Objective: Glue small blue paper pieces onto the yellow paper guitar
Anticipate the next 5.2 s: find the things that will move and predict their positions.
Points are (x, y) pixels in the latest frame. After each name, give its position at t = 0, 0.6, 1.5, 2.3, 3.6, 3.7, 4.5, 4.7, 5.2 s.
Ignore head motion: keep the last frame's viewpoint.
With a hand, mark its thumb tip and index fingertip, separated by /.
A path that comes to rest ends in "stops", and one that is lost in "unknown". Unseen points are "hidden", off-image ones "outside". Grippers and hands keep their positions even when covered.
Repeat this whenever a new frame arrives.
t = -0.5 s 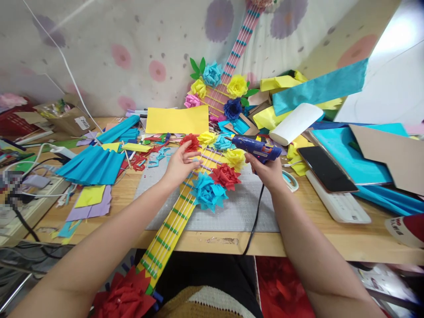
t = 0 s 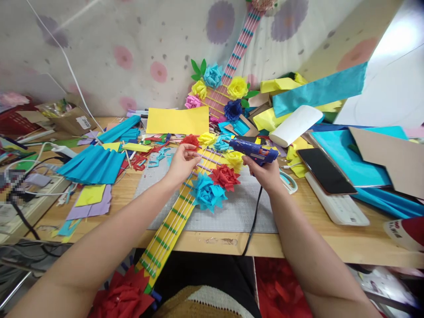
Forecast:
blue hot glue gun: (256, 152) (240, 162) (235, 165) (235, 164) (245, 159) (248, 158) (251, 156) stops
small blue paper petal: (199, 155) (204, 156) (203, 156) (203, 157) (193, 146) (184, 139) (179, 138) (179, 144) (179, 152)
left hand: (202, 158)/(195, 149) (203, 161)/(198, 153) (202, 156)/(193, 151) (203, 157)/(193, 151) (193, 146)/(182, 143) (184, 138)/(173, 135) (177, 147)/(177, 139) (178, 150)/(180, 142) (180, 154)/(184, 150)
right hand: (242, 157)/(248, 164) (229, 170)/(231, 167) (226, 172)/(230, 170) (226, 171)/(229, 170) (234, 164)/(239, 164) (237, 163)/(242, 164) (239, 161)/(247, 163) stops

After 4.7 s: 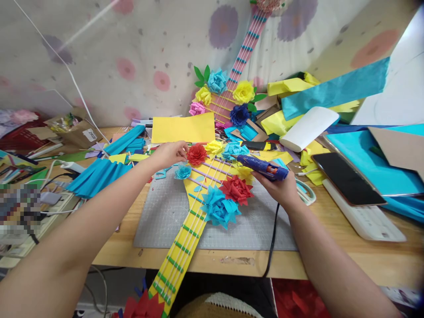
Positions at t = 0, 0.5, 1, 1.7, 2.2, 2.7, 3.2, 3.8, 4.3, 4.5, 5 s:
blue hot glue gun: (265, 168) (265, 168) (265, 167) (266, 165) (264, 166) (264, 166) (266, 167) (260, 171) (254, 174) stops
small blue paper petal: (199, 179) (199, 179) (199, 179) (199, 179) (200, 178) (201, 176) (202, 174) (214, 166) (221, 168) stops
left hand: (186, 161)/(188, 153) (188, 166)/(191, 161) (194, 152)/(193, 160) (187, 151)/(187, 147) (199, 178)/(198, 175) (197, 177)/(199, 175) (200, 172)/(199, 173) (214, 171)/(213, 165) (219, 169)/(217, 171) stops
right hand: (251, 172)/(260, 175) (252, 172)/(261, 174) (252, 172)/(260, 174) (254, 171)/(262, 173) (253, 171)/(262, 173) (253, 171)/(261, 173) (253, 171)/(260, 170) (249, 179)/(253, 177) (246, 180)/(252, 179) stops

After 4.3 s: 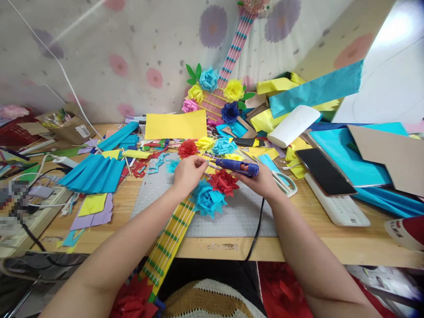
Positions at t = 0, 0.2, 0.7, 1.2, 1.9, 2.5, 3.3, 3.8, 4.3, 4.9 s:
blue hot glue gun: (239, 167) (239, 166) (240, 166) (240, 166) (239, 166) (244, 163) (248, 159) stops
small blue paper petal: (210, 163) (211, 163) (212, 163) (212, 162) (211, 162) (189, 153) (162, 167) (168, 177) (169, 181) (170, 180)
left hand: (207, 163)/(206, 165) (208, 163)/(206, 165) (209, 162)/(208, 165) (209, 164)/(208, 166) (208, 163)/(206, 166) (191, 156)/(186, 154) (167, 168)/(158, 168) (175, 182)/(167, 177) (174, 184)/(166, 181) (174, 183)/(169, 181)
right hand: (232, 173)/(238, 173) (232, 173)/(237, 172) (231, 173)/(237, 172) (231, 173)/(238, 173) (231, 173)/(235, 170) (235, 168)/(241, 169) (238, 165)/(243, 161) (239, 164)/(244, 161) stops

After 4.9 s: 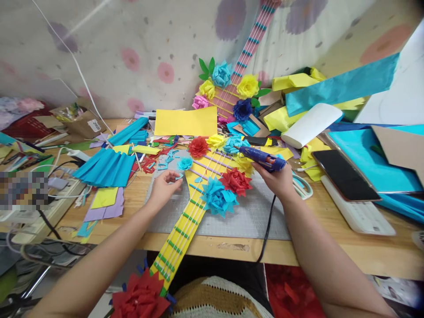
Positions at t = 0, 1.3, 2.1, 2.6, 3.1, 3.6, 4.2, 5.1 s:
small blue paper petal: (198, 179) (198, 179) (198, 179) (198, 179) (198, 179) (199, 179) (198, 170) (208, 157)
left hand: (185, 179)/(179, 178) (188, 175)/(175, 169) (187, 169)/(173, 163) (185, 172)/(171, 162) (192, 176)/(189, 171) (196, 183)/(196, 182) (199, 173)/(193, 166) (208, 159)/(206, 160)

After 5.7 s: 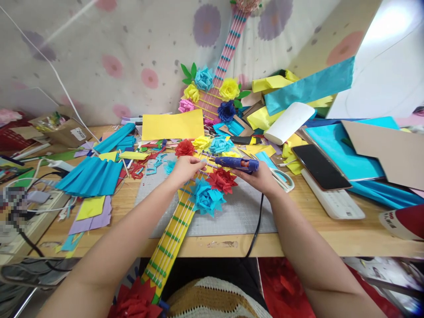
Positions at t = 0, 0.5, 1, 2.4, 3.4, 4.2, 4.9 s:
blue hot glue gun: (239, 163) (238, 164) (239, 163) (243, 160) (245, 159) (263, 150) (266, 149)
small blue paper petal: (209, 162) (210, 162) (211, 162) (191, 155) (180, 164) (180, 164) hidden
left hand: (207, 162)/(206, 169) (208, 161)/(207, 168) (209, 163)/(209, 170) (196, 156)/(193, 160) (181, 168)/(177, 168) (182, 167)/(180, 167) (178, 158)/(174, 150)
right hand: (231, 172)/(232, 167) (230, 172)/(230, 166) (230, 171)/(230, 165) (233, 166)/(236, 164) (235, 164)/(239, 164) (248, 156)/(251, 159) (251, 154)/(253, 148)

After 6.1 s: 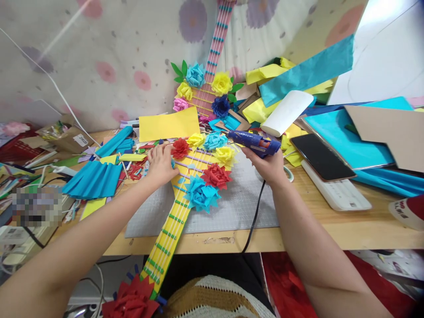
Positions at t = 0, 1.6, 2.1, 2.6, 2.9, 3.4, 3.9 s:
blue hot glue gun: (256, 142) (252, 139) (247, 137) (255, 139) (254, 140) (255, 140) (248, 146)
small blue paper petal: (191, 167) (191, 167) (191, 167) (191, 167) (191, 167) (192, 155) (197, 154)
left hand: (176, 168)/(174, 148) (157, 171)/(153, 184) (169, 164)/(168, 174) (172, 162)/(171, 163) (190, 162)/(191, 159) (191, 160)/(193, 155) (196, 156)/(197, 156)
right hand: (242, 149)/(245, 147) (244, 144)/(242, 145) (237, 142)/(236, 145) (241, 145)/(248, 150) (242, 145)/(248, 154) (241, 146)/(247, 154) (233, 153)/(241, 157)

